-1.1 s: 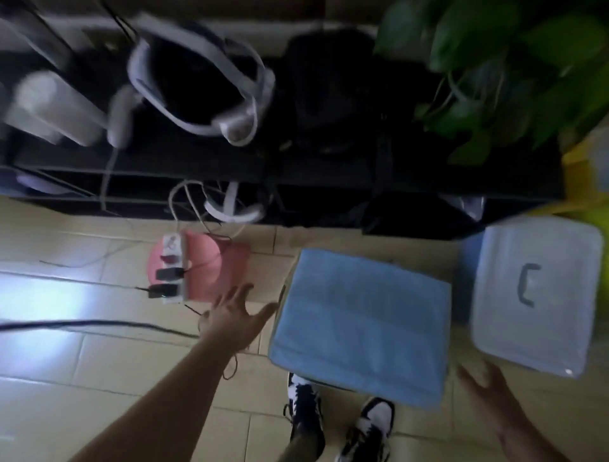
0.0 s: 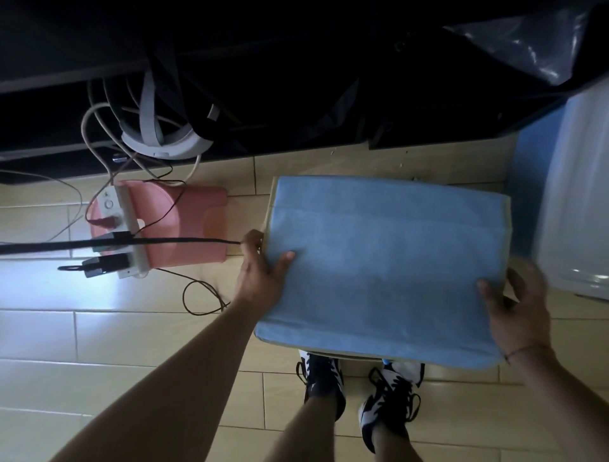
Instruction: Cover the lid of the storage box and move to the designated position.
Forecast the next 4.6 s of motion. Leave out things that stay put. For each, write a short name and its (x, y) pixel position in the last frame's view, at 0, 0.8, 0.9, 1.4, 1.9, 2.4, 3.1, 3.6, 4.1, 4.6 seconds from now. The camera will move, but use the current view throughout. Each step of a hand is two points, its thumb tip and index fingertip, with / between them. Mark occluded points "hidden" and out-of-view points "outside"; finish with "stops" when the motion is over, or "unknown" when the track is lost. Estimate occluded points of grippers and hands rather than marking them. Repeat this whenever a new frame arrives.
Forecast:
blue fabric storage box with lid: (385, 270) (381, 267) (381, 268) (494, 340) hidden hidden hidden hidden outside outside
left hand: (295, 252)/(264, 233) (301, 243)/(285, 238) (295, 243)/(283, 240) (306, 274)/(308, 272) unknown
right hand: (469, 275)/(499, 255) (461, 261)/(465, 271) (464, 268)/(465, 271) outside unknown

